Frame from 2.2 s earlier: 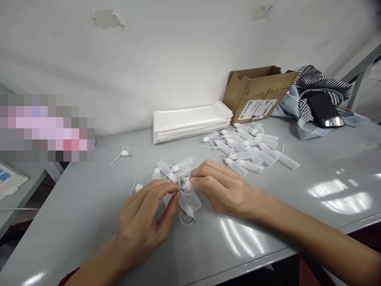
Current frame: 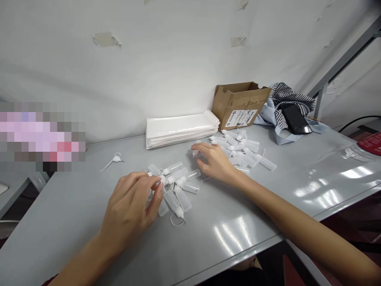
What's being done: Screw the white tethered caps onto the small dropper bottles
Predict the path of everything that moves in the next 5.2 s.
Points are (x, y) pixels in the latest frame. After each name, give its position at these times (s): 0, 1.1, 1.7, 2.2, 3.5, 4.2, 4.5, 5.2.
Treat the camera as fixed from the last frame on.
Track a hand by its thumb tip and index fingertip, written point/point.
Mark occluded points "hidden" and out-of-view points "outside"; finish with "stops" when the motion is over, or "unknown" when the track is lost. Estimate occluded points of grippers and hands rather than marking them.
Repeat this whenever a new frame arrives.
small dropper bottle with white tethered cap: (201, 151) (184, 146) (184, 145) (196, 151) (186, 174) (184, 171) stops
right hand: (202, 157)/(190, 150) (193, 153)/(181, 148) (198, 154)/(185, 153) (193, 158)/(195, 156) (193, 178)/(188, 175) (185, 171)/(187, 173) stops

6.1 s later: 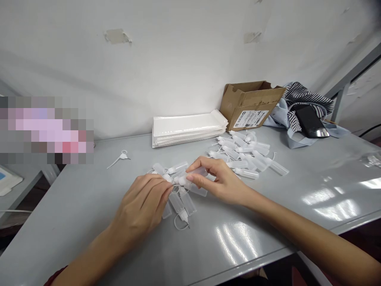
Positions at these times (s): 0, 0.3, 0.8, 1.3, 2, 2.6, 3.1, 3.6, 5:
small dropper bottle with white tethered cap: (192, 176) (192, 179) (192, 177) (192, 181) (192, 179) (191, 184) (188, 185) (160, 165) (160, 165)
small dropper bottle with white tethered cap: (219, 156) (219, 156) (219, 156) (219, 156) (219, 156) (219, 156) (219, 156) (218, 156) (217, 146)
left hand: (168, 188)/(173, 190) (167, 187)/(170, 189) (166, 188)/(169, 189) (167, 192)/(174, 194) (164, 189)/(169, 192) (166, 196)/(177, 200) (170, 197)/(176, 196) (162, 182)/(162, 188) (153, 182)/(163, 182)
right hand: (187, 177)/(188, 178) (188, 177)/(189, 179) (189, 174)/(189, 179) (189, 183)/(188, 182) (191, 180)/(189, 180) (188, 192)/(186, 188) (182, 185)/(186, 188) (215, 149)/(217, 152) (213, 146)/(211, 144)

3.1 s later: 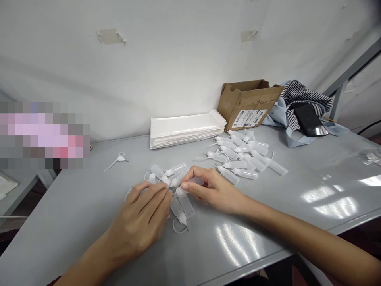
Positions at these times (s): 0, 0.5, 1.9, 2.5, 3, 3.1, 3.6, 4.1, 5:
small dropper bottle with white tethered cap: (185, 188) (157, 168) stops
small dropper bottle with white tethered cap: (217, 156) (217, 157) (215, 147) (195, 193) (200, 180) (202, 175) (197, 183) stops
left hand: (167, 200)/(174, 199) (159, 185)/(159, 191) (150, 185)/(160, 185) (157, 183)/(162, 167) (158, 187)/(165, 185) (159, 188)/(166, 187) (164, 192)/(172, 191) stops
right hand: (180, 188)/(183, 190) (213, 150)/(215, 152) (211, 147)/(209, 145) (195, 200)/(187, 197) (198, 185)/(193, 188) (199, 181)/(194, 184) (194, 189)/(190, 192) stops

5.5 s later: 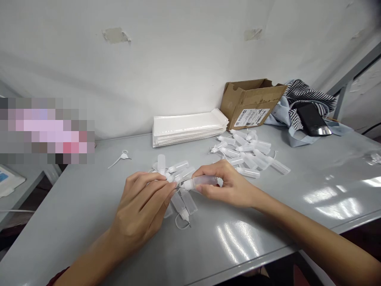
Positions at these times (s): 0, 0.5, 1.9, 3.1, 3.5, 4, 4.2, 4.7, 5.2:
small dropper bottle with white tethered cap: (200, 183) (201, 189) (201, 188) (203, 187) (203, 189) (202, 189) (197, 187) (199, 196) (199, 196)
left hand: (169, 189)/(178, 189) (169, 194)/(180, 196) (164, 195)/(179, 198) (168, 195)/(179, 199) (163, 196)/(178, 202) (164, 195)/(181, 203) (165, 189)/(175, 193) (153, 180)/(166, 182) (155, 181)/(166, 183)
right hand: (198, 188)/(194, 192) (194, 197)/(193, 199) (194, 199)/(195, 196) (196, 198)/(199, 194) (196, 200)/(199, 196) (196, 199)/(199, 196) (191, 197)/(192, 193) (199, 163)/(194, 162) (222, 153)/(230, 159)

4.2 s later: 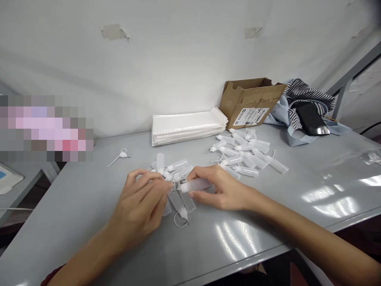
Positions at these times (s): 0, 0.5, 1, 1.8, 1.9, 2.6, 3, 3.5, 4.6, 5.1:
small dropper bottle with white tethered cap: (196, 185) (197, 195) stops
small dropper bottle with white tethered cap: hidden (229, 151) (229, 150) (213, 162) (209, 167) (203, 166) (197, 181) (198, 184) (199, 186) (199, 187)
left hand: (163, 187)/(174, 191) (152, 179)/(164, 181) (153, 179)/(164, 181) (168, 187)/(174, 183) (172, 191)/(176, 184) (166, 187)/(169, 192) (168, 189)/(173, 192) (170, 189)/(175, 192) (170, 195)/(176, 198) (171, 194)/(178, 203)
right hand: (190, 195)/(190, 191) (197, 162)/(193, 161) (221, 152)/(229, 157) (201, 169)/(209, 165) (197, 176)/(206, 170) (196, 175)/(200, 172) (191, 192)/(186, 182) (190, 195)/(184, 185) (191, 195)/(185, 185) (193, 198)/(185, 189)

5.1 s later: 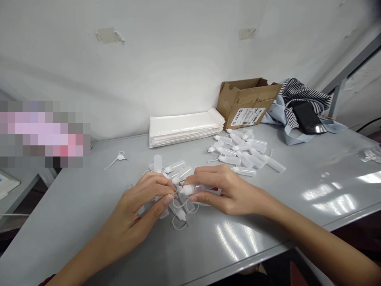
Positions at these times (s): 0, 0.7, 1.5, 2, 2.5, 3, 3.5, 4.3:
small dropper bottle with white tethered cap: (195, 189) (190, 191) (189, 190) (188, 194) (188, 194) (188, 194) (187, 197) (149, 167)
left hand: (168, 197)/(175, 206) (172, 198)/(176, 208) (169, 196)/(174, 196) (171, 198)/(177, 200) (170, 200)/(176, 201) (169, 199)/(175, 201) (170, 201)/(179, 203) (158, 182)/(148, 203)
right hand: (190, 200)/(182, 191) (191, 196)/(181, 190) (190, 196)/(180, 188) (190, 200)/(180, 195) (189, 199)/(180, 194) (190, 200)/(181, 193) (189, 202)/(180, 200) (224, 148)/(221, 142)

